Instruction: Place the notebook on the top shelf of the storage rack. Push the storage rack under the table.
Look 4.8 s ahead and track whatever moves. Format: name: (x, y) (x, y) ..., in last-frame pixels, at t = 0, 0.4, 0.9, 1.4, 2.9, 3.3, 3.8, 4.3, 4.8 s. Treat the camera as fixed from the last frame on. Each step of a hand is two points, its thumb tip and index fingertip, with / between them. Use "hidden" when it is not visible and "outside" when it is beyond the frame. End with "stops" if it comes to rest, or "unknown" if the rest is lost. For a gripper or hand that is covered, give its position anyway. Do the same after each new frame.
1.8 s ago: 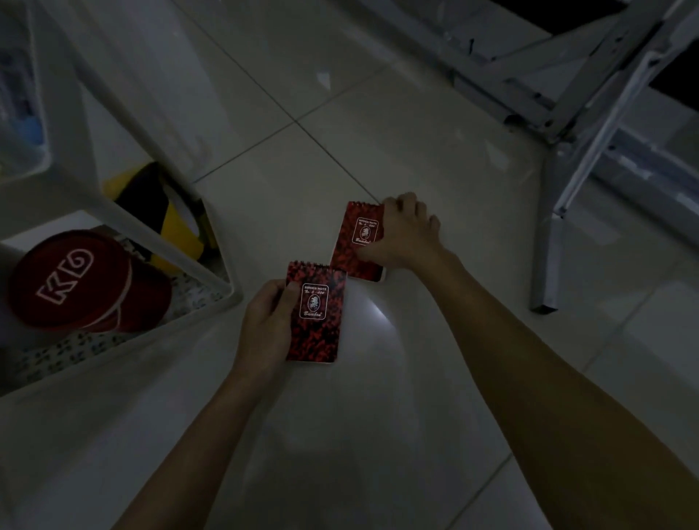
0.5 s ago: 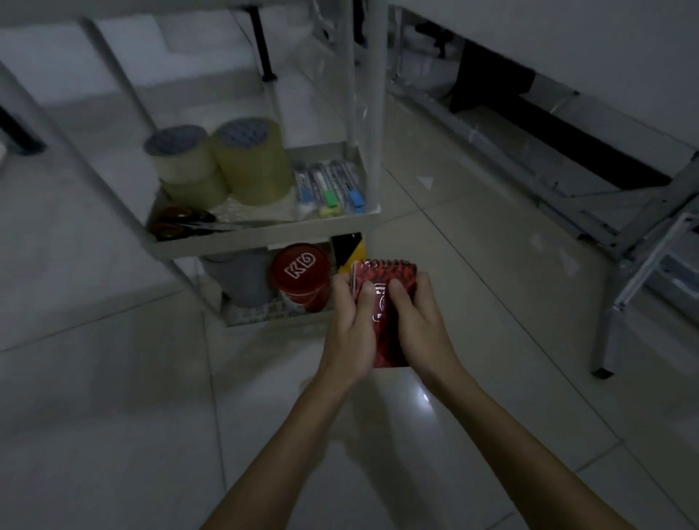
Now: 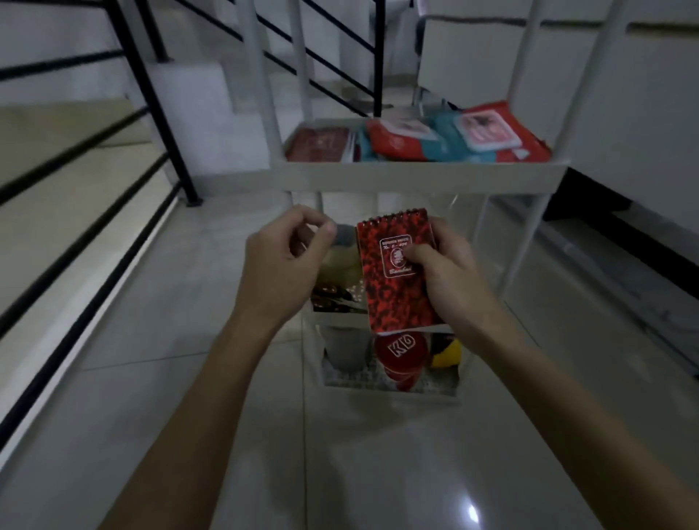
red spiral notebook: (399, 271) (376, 134) (319, 156) (335, 208) hidden hidden hidden hidden hidden
white tiered storage rack: (415, 180) (415, 180) (415, 180) (415, 180) (409, 145) (476, 135) (535, 142) (549, 138) (520, 130)
left hand: (331, 220)/(333, 233) (294, 114)/(275, 115) (288, 126)/(290, 146) (296, 148)/(300, 129) outside outside outside outside outside
right hand: (405, 245)/(393, 226) (377, 96)/(367, 93) (317, 118)/(332, 120) (306, 142)/(330, 139) outside outside outside outside outside

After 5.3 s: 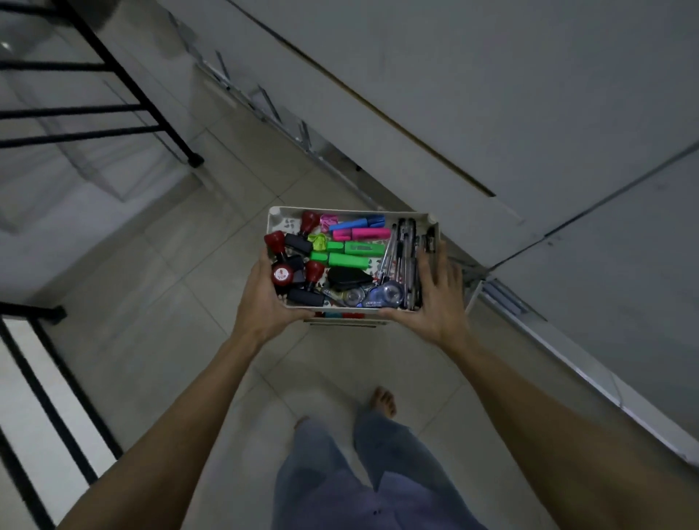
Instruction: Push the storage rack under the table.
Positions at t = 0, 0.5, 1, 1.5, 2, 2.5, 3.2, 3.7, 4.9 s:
white tiered storage rack: (352, 262) (423, 246) (411, 224) (392, 201) (398, 189) (417, 174) (416, 183) (419, 211) (411, 223)
left hand: (326, 314)/(282, 241) (371, 253)/(389, 173) (353, 214)/(395, 150) (334, 186)/(371, 130) (343, 181)/(366, 117) (374, 185)/(365, 121) (363, 184)/(363, 127) (342, 260)/(351, 256) (376, 254)/(381, 244)
right hand: (379, 310)/(423, 246) (409, 301)/(477, 286) (378, 265)/(451, 266) (365, 239)/(427, 234) (386, 226)/(438, 215) (442, 208)/(481, 183) (436, 226)/(480, 246) (391, 283)/(397, 281) (386, 262)/(401, 262)

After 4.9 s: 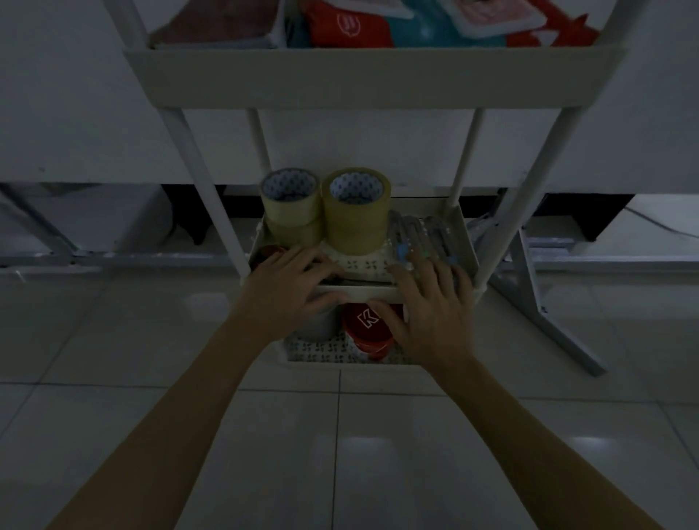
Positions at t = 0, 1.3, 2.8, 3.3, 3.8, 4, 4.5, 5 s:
white tiered storage rack: (366, 164) (358, 196) stops
left hand: (342, 291)/(332, 272) (298, 265)/(274, 248) (318, 290)/(324, 286) (342, 288)/(350, 283) (309, 347)/(310, 337) (296, 348)/(299, 340) (313, 344)/(312, 338) (392, 341)/(399, 331)
right hand: (377, 292)/(403, 268) (438, 284)/(476, 256) (447, 265)/(454, 253) (444, 262)/(442, 256) (350, 318)/(350, 312) (331, 323)/(331, 317) (353, 328)/(353, 323) (446, 318)/(447, 301)

